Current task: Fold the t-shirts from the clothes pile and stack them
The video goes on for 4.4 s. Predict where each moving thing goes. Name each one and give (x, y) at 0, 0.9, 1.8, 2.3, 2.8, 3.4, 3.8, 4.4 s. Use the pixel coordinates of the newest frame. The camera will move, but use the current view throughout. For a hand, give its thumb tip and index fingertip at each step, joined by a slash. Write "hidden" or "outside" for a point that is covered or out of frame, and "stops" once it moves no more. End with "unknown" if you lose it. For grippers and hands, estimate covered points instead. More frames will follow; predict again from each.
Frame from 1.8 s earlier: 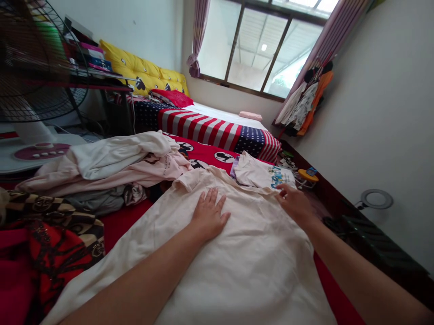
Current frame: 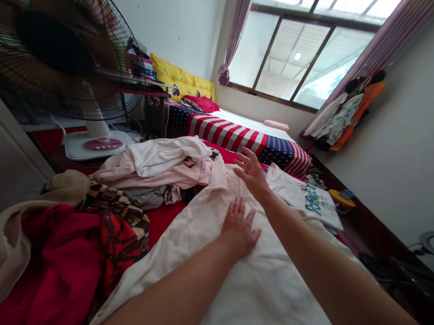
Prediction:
left hand: (262, 229)/(255, 208) (259, 229)/(253, 207) (258, 227)/(254, 209) (258, 227)/(253, 209) (258, 227)/(252, 208) (266, 242)/(262, 220) (255, 224)/(245, 205) (252, 225)/(247, 207)
right hand: (235, 168)/(241, 150) (246, 215)/(248, 196) (259, 231)/(267, 212) outside outside outside (306, 280)/(318, 259) (277, 243)/(283, 227)

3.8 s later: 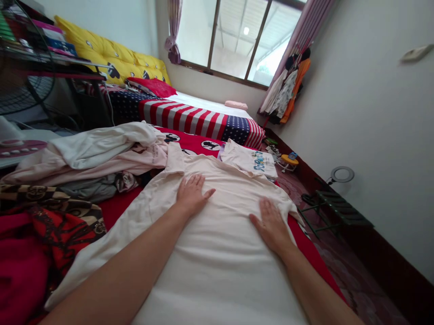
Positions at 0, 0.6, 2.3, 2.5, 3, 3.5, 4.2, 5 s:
cream white t-shirt: (217, 233) (217, 233) (220, 224) (220, 225) (220, 228) (232, 229) (239, 230) (228, 210)
left hand: (212, 189)/(204, 177) (209, 191)/(205, 178) (212, 200)/(217, 188) (202, 207)/(208, 191) (122, 252)/(111, 253) (163, 250)/(156, 255) (205, 275)/(208, 261) (211, 205)/(210, 188)
right hand: (250, 215)/(259, 200) (230, 198)/(236, 186) unknown

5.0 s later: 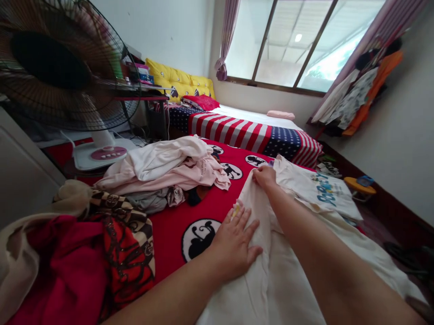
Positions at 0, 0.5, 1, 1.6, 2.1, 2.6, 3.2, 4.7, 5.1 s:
cream white t-shirt: (281, 253) (291, 274) (289, 295) (289, 295) (284, 281) (286, 286) (291, 295) (267, 273) (268, 273)
left hand: (266, 249)/(262, 221) (263, 249)/(264, 225) (262, 248)/(263, 226) (258, 265)/(258, 238) (299, 288)/(303, 263) (297, 288)/(301, 262) (289, 267)/(295, 236) (293, 226)/(298, 220) (278, 211)/(274, 209)
right hand: (253, 173)/(252, 175) (259, 188)/(260, 176) (273, 246)/(271, 223) outside (424, 322)/(424, 312) unknown

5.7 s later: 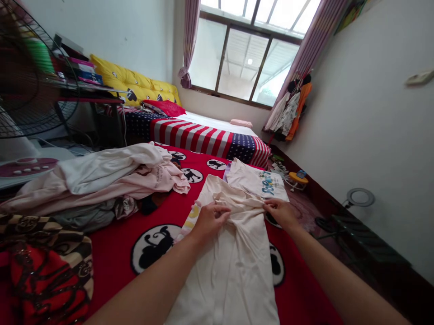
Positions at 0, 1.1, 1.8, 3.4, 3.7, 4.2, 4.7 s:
cream white t-shirt: (229, 246) (229, 246) (232, 246) (220, 278) (218, 288) (224, 297) (231, 233)
left hand: (230, 213)/(232, 210) (221, 219)/(229, 193) (231, 217)/(228, 200) (192, 228)/(202, 221) (147, 284)/(176, 272) outside unknown
right hand: (264, 204)/(265, 202) (235, 196)/(230, 194) (267, 198)/(268, 196) outside outside outside (265, 237)/(257, 238)

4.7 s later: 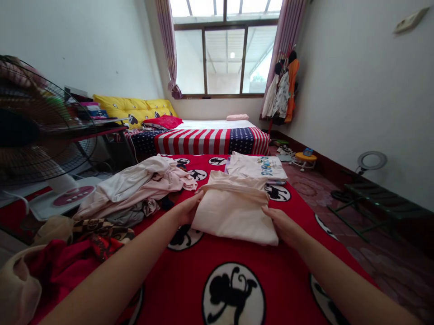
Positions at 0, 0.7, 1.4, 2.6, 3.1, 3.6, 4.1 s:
cream white t-shirt: (234, 209) (237, 214) (228, 211) (229, 211) (229, 210) (231, 209) (228, 236)
right hand: (260, 206)/(256, 209) (262, 210)/(263, 212) (219, 180)/(223, 181) (229, 168)/(235, 174) (234, 190)/(235, 190) (265, 243)/(258, 242) (260, 285)/(263, 291)

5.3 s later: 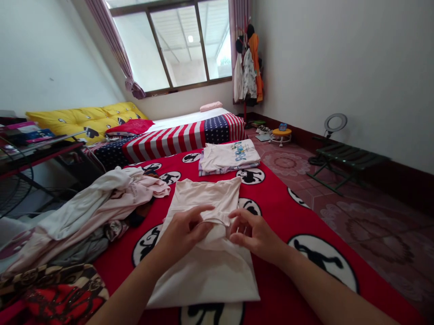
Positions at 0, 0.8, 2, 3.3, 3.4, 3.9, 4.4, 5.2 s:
cream white t-shirt: (207, 244) (208, 240) (207, 237) (208, 235) (207, 235) (205, 235) (205, 235) (200, 239)
left hand: (212, 223)/(215, 210) (215, 197)/(217, 189) (172, 212)/(175, 207) (183, 236)/(189, 240) (183, 238)/(189, 241) (185, 250)/(190, 249) (183, 246)/(185, 229) (198, 306)/(215, 292)
right hand: (229, 238)/(228, 219) (229, 246)/(224, 234) (234, 222)/(237, 202) (228, 224)/(236, 200) (227, 226)/(233, 201) (228, 230)/(225, 216) (227, 227)/(228, 209) (227, 246)/(222, 214)

